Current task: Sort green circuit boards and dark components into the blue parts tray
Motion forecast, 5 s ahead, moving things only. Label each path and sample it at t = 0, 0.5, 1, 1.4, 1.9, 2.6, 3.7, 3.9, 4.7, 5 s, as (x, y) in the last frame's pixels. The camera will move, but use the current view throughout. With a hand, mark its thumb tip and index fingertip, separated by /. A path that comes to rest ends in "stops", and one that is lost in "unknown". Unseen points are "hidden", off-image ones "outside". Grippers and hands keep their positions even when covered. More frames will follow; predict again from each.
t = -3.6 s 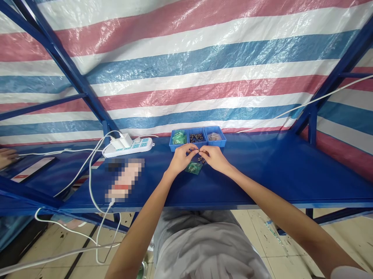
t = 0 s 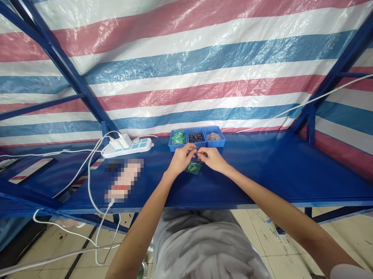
small dark component: (197, 151) (198, 152) (198, 151) (199, 136) hidden hidden hidden hidden hidden hidden
right hand: (199, 154)/(197, 159) (200, 154)/(198, 157) (198, 153)/(198, 154) (200, 137)/(199, 138) (204, 155)/(201, 155) (204, 155)/(200, 158) (200, 153)/(199, 152) (199, 154)/(198, 154) stops

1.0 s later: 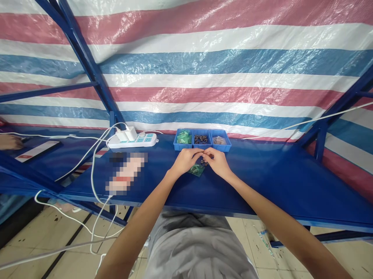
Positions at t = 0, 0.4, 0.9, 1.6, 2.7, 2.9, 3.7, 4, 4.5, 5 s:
small dark component: (203, 153) (206, 138) hidden hidden hidden hidden hidden hidden hidden hidden
left hand: (202, 153)/(206, 152) (196, 152)/(199, 150) (195, 152)/(198, 152) (194, 152)/(197, 152) (201, 157)/(202, 155) (201, 156)/(202, 155) (200, 157)/(202, 158) (199, 158)/(202, 156) (202, 157)/(202, 156) (201, 154)/(203, 155)
right hand: (203, 155)/(203, 156) (207, 139)/(205, 140) (209, 157)/(205, 158) (208, 158)/(204, 160) (205, 155)/(203, 154) (203, 156)/(202, 156) (204, 159)/(202, 159) stops

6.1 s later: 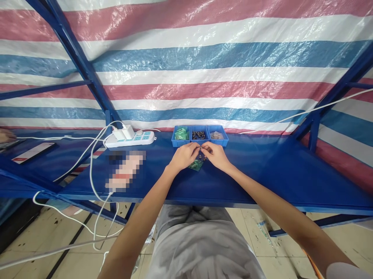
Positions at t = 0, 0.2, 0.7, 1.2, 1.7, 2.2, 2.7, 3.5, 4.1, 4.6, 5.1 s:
left hand: (199, 149)/(200, 150) (199, 148)/(199, 150) (199, 150)/(203, 147) (198, 147)/(202, 147) (197, 146)/(201, 141) (190, 145)/(195, 143) (191, 148)/(195, 148) (197, 154)/(197, 154) (197, 150)/(199, 150) stops
right hand: (202, 149)/(201, 150) (201, 150)/(200, 152) (200, 149)/(201, 154) (201, 150)/(201, 154) (202, 149)/(206, 154) (205, 143)/(204, 144) (200, 157)/(199, 157) (201, 153)/(199, 153) stops

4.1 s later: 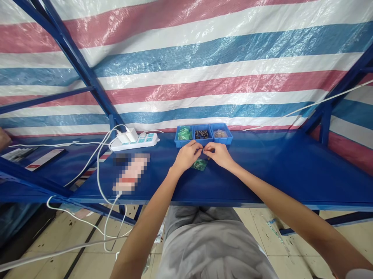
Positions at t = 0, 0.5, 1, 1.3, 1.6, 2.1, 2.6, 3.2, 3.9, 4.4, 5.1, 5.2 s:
small dark component: (203, 150) (203, 149) (203, 149) (203, 149) (204, 149) (203, 149) (203, 148) (203, 148) (204, 147) (204, 146) (205, 138) hidden
right hand: (204, 152)/(205, 153) (205, 150)/(204, 153) (205, 152)/(203, 154) (204, 151)/(205, 156) (205, 150)/(205, 155) (205, 151)/(204, 156) (206, 151)/(203, 154) (204, 151)/(203, 154) (205, 149)/(205, 150) (204, 149)/(203, 148) (207, 139)/(204, 139) (208, 148)/(205, 148)

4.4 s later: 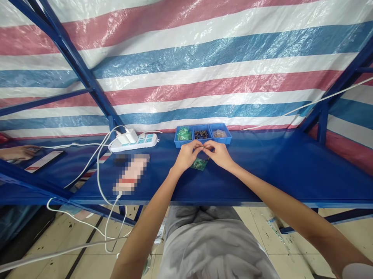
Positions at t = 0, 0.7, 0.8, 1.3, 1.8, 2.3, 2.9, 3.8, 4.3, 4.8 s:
small dark component: (203, 146) (205, 138) hidden hidden hidden hidden hidden hidden hidden hidden
small dark component: hidden (209, 158) (209, 158) (207, 156) (206, 155) (203, 152) stops
left hand: (202, 148)/(203, 148) (196, 146)/(199, 145) (196, 147)/(200, 146) (196, 149)/(199, 149) (197, 151)/(199, 151) (202, 156)/(201, 155) (201, 154)/(201, 154) (200, 152)/(203, 152) (202, 151)/(203, 150) (202, 153)/(201, 153)
right hand: (203, 149)/(202, 148) (206, 139)/(204, 139) (208, 148)/(204, 148) (208, 157)/(205, 157) (209, 156)/(207, 159) (205, 153)/(203, 153) stops

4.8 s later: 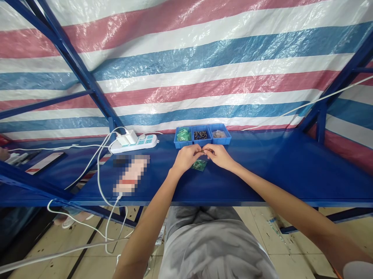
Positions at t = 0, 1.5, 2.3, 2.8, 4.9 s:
left hand: (202, 153)/(201, 154) (202, 148)/(205, 147) (201, 151)/(205, 148) (203, 151)/(204, 149) (195, 148)/(199, 145)

